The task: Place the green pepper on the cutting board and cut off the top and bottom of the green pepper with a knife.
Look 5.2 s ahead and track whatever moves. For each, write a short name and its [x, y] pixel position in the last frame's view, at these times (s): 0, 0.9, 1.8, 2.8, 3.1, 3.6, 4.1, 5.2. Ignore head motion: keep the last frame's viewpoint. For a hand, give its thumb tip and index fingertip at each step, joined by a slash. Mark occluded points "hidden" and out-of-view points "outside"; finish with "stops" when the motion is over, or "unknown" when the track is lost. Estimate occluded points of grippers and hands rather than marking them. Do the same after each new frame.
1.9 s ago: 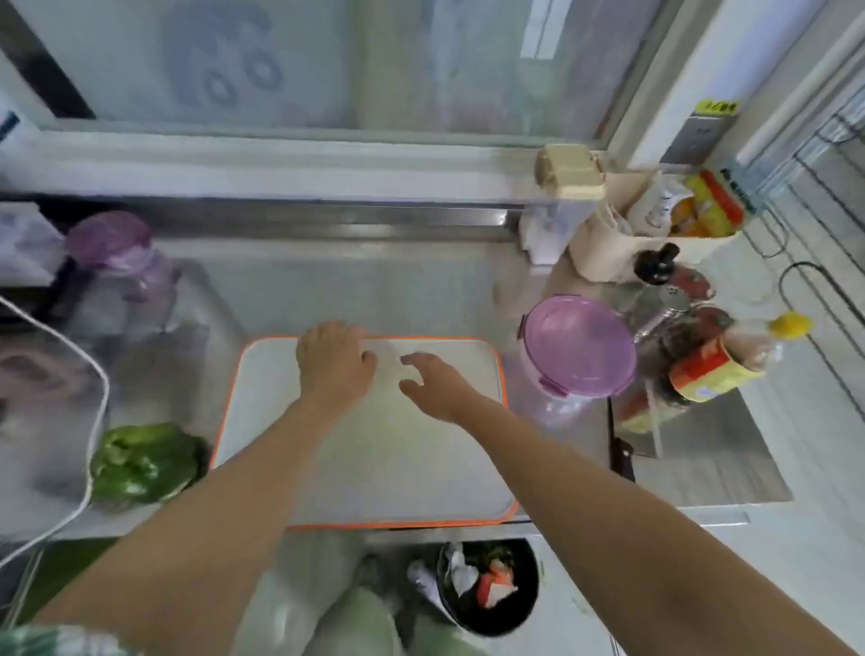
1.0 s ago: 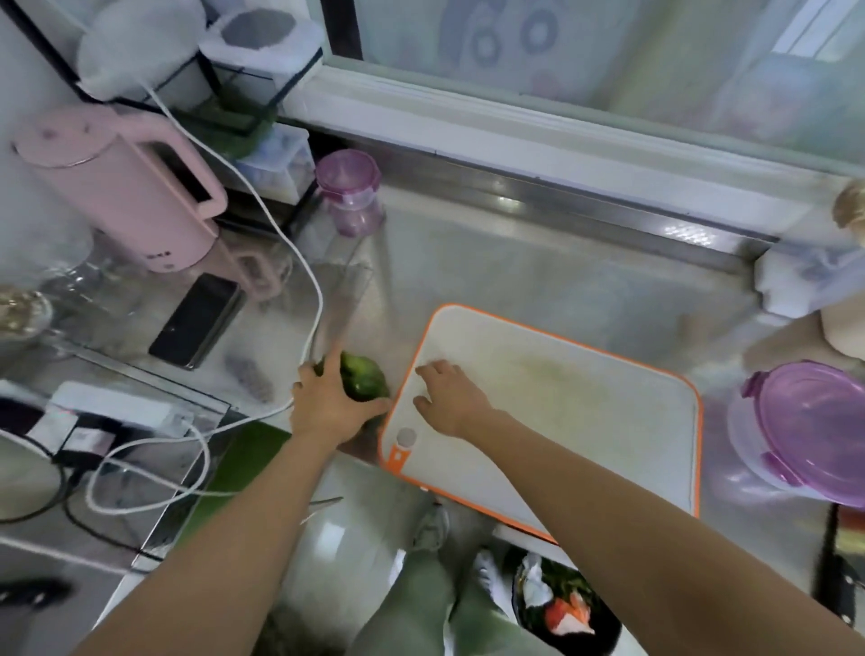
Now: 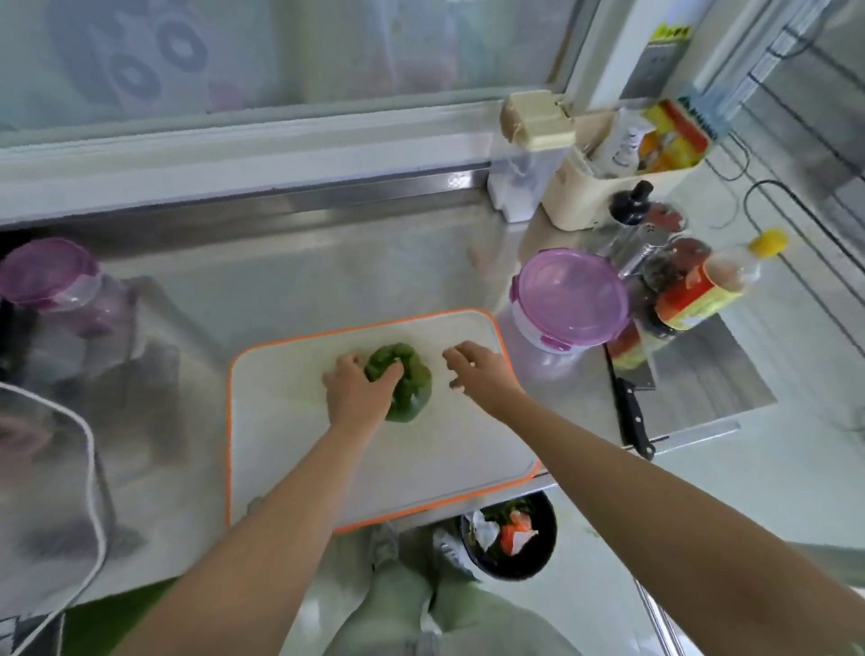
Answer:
green bell pepper: [400, 381] [420, 377] [390, 387] [361, 382] [366, 389] [355, 393] [358, 393] [357, 385]
cleaver with black handle: [627, 379] [629, 364] [452, 365] [430, 363] [431, 374] [450, 391] [448, 397] [440, 397]
left hand: [399, 366]/[360, 357] [445, 364]/[396, 356] [387, 377]/[365, 373] [379, 376]/[348, 362] [376, 391]/[358, 365] [361, 394]/[342, 378] [358, 397]/[340, 378] [349, 383]/[334, 367]
right hand: [446, 355]/[444, 368] [607, 393]/[619, 401] [458, 403]/[462, 399] [437, 362]/[450, 384] [434, 376]/[435, 375] [426, 383]/[439, 369] [416, 392]/[424, 373] [394, 386]/[411, 375]

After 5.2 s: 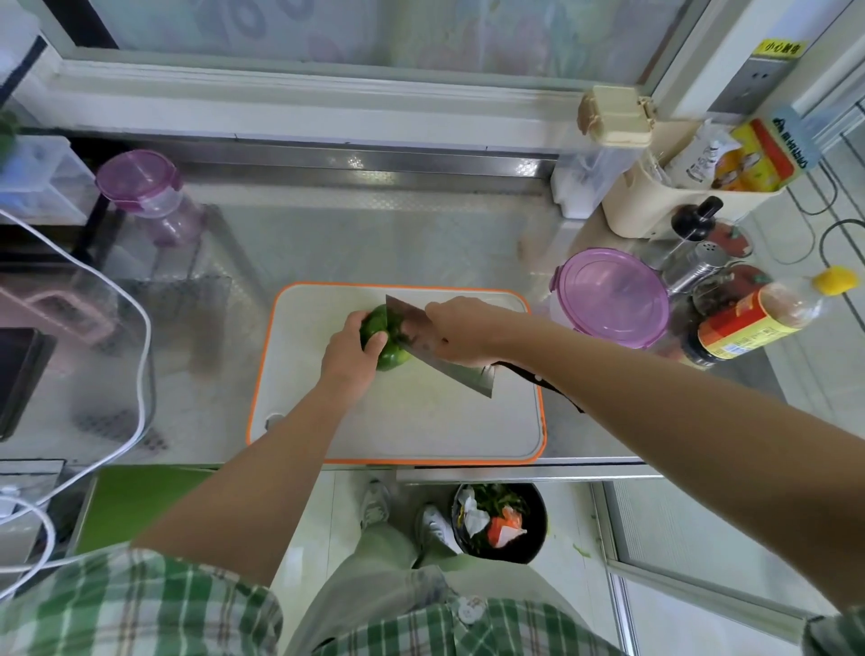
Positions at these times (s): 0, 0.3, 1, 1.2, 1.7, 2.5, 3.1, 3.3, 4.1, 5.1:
green bell pepper: [385, 337] [385, 335] [377, 326] [386, 322] [395, 322] [396, 315] [391, 316] [391, 315] [396, 312] [392, 332]
cleaver with black handle: [461, 358] [463, 358] [460, 361] [465, 345] [475, 339] [482, 322] [458, 339] [460, 342] [466, 348] [475, 345]
left hand: [379, 331]/[368, 314] [377, 328]/[368, 311] [391, 331]/[356, 303] [392, 322]/[369, 291] [392, 316]/[383, 292] [392, 303]/[371, 298] [382, 306]/[370, 302] [384, 306]/[371, 301] [387, 304]/[373, 298] [394, 326]/[374, 319]
right hand: [421, 334]/[438, 331] [426, 333]/[440, 331] [434, 335]/[441, 326] [434, 315]/[444, 309] [436, 316]/[445, 309] [448, 306]/[453, 306] [419, 307]/[421, 304] [421, 307]/[420, 315] [427, 314]/[432, 320] [442, 315]/[461, 319]

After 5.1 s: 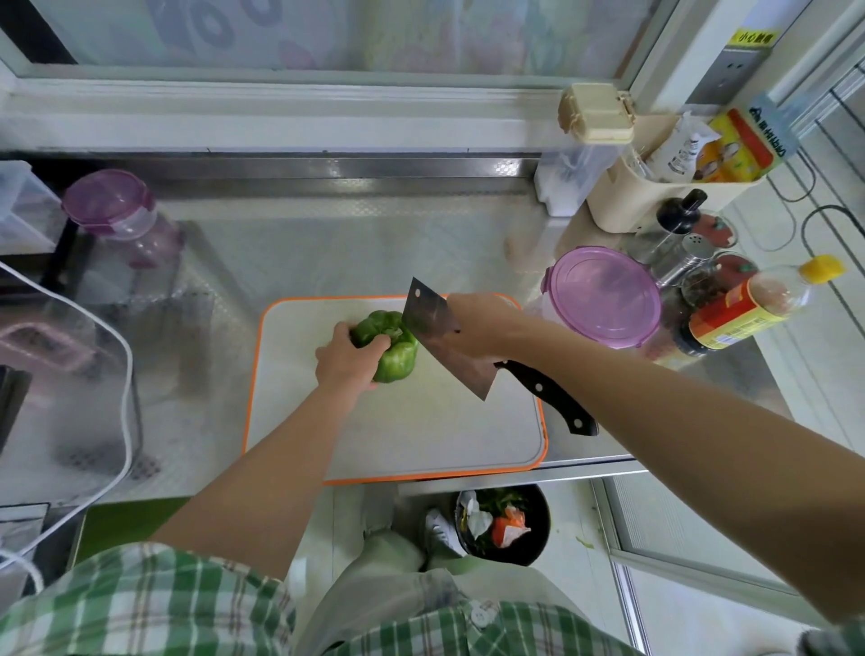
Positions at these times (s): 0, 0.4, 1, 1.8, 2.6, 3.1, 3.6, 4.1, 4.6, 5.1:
green bell pepper: [385, 345] [385, 345] [390, 342] [392, 342] [394, 344] [396, 344] [396, 343] [398, 344] [400, 342] [411, 346]
cleaver with black handle: [472, 356] [466, 352] [459, 349] [463, 342] [462, 349] [457, 356] [461, 357] [466, 359] [477, 316] [492, 347]
left hand: [387, 339]/[366, 332] [387, 336]/[370, 335] [391, 335]/[374, 326] [391, 331]/[377, 323] [390, 334]/[377, 315] [392, 336]/[378, 317] [393, 334]/[379, 315] [394, 333]/[379, 312] [386, 339]/[382, 310] [414, 338]/[390, 325]
right hand: [436, 327]/[456, 330] [432, 319]/[432, 308] [439, 316]/[429, 306] [433, 314]/[440, 319] [446, 323]/[453, 328] [441, 325]/[441, 328] [448, 328]/[449, 331] [451, 332]/[455, 335] [455, 298]/[467, 299] [451, 325]/[470, 321]

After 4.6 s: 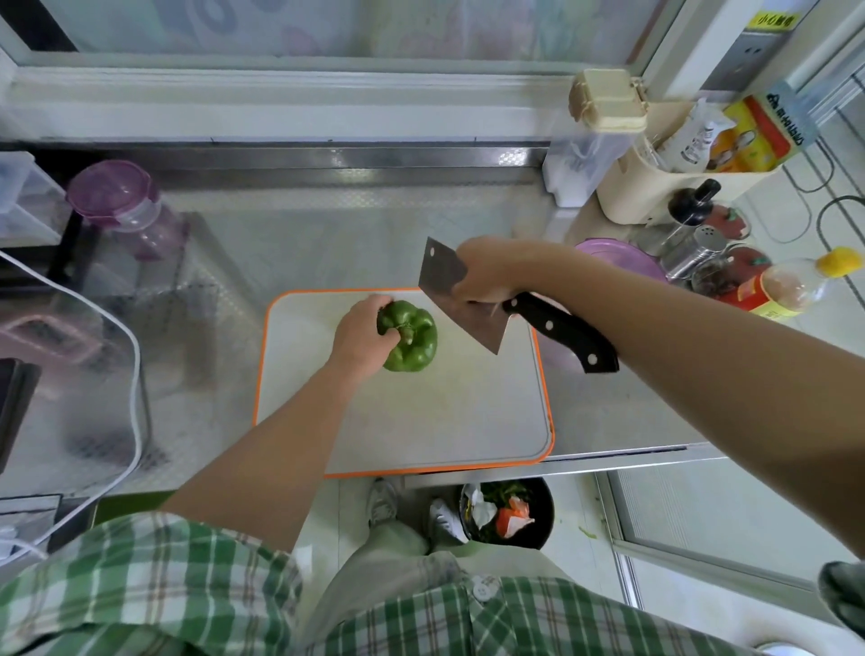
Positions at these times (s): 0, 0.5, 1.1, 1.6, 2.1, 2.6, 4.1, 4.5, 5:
cleaver with black handle: [485, 311] [500, 342] [503, 364] [505, 361] [505, 364] [503, 362] stops
left hand: [393, 333]/[388, 304] [421, 332]/[396, 319] [415, 327]/[399, 311] [418, 321]/[409, 312] [417, 321]/[410, 313] [417, 322]/[410, 314] [423, 325]/[393, 323] stops
right hand: [463, 293]/[475, 294] [458, 319]/[477, 315] [471, 327]/[469, 324] [480, 323]/[467, 313] [481, 329]/[471, 324] [478, 330]/[477, 332] [480, 337]/[487, 345] [489, 354]/[491, 352] [483, 354]/[489, 352]

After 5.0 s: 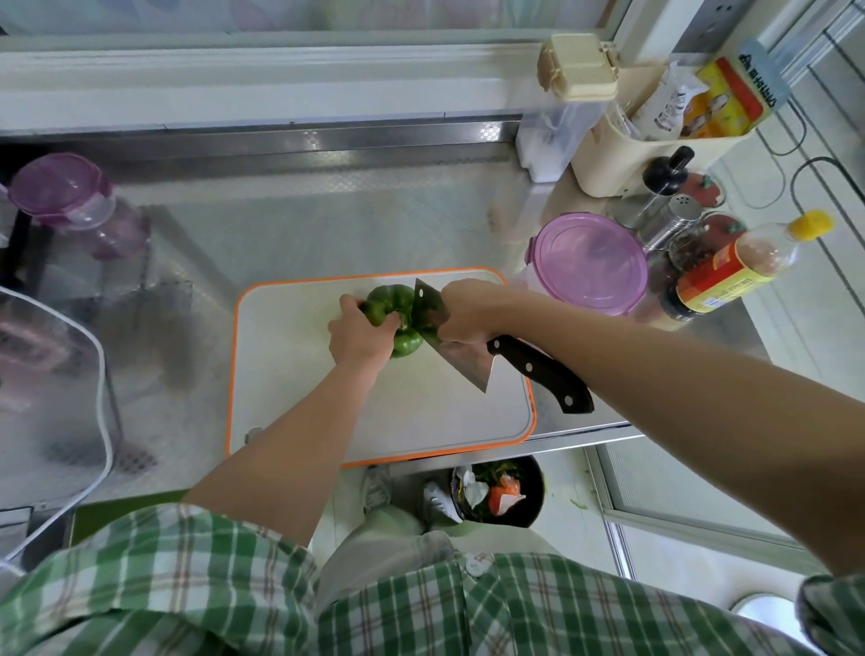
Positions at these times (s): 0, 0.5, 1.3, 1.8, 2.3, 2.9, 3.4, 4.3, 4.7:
cleaver with black handle: [473, 348] [478, 346] [473, 344] [489, 340] [481, 336] [478, 347] [468, 336] [477, 347] [477, 359]
left hand: [396, 314]/[368, 309] [397, 308]/[371, 307] [394, 306]/[370, 304] [389, 294]/[372, 297] [387, 302]/[370, 303] [393, 312]/[368, 303] [384, 311]/[370, 305] [411, 326]/[364, 280] [409, 324]/[359, 297]
right hand: [459, 338]/[464, 335] [442, 309]/[447, 313] [445, 319]/[452, 322] [452, 317]/[468, 319] [452, 317]/[463, 316] [448, 327]/[461, 327] [439, 322]/[455, 321] [442, 318]/[463, 324] [443, 330]/[463, 333]

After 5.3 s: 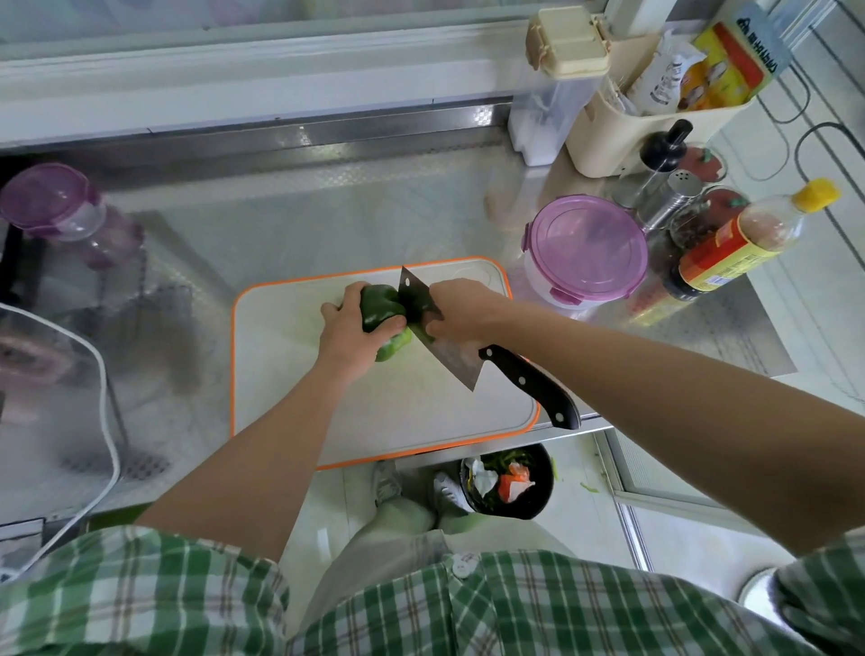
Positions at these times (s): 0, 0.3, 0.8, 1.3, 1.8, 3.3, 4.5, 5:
green bell pepper: [384, 322] [383, 318] [384, 320] [382, 318] [369, 320] [343, 323] [350, 311] [354, 312]
cleaver with black handle: [464, 348] [451, 342] [446, 356] [444, 330] [464, 334] [438, 345] [445, 329] [455, 340]
left hand: [403, 318]/[374, 290] [401, 311]/[373, 286] [401, 314]/[372, 288] [403, 316]/[375, 282] [385, 311]/[365, 287] [350, 311]/[314, 300] [344, 291]/[324, 294] [382, 302]/[329, 291]
right hand: [436, 318]/[448, 317] [432, 316]/[437, 314] [436, 319]/[425, 312] [425, 291]/[421, 291] [435, 305]/[447, 302] [431, 325]/[427, 314] [433, 317]/[443, 308] [452, 328]/[458, 323]

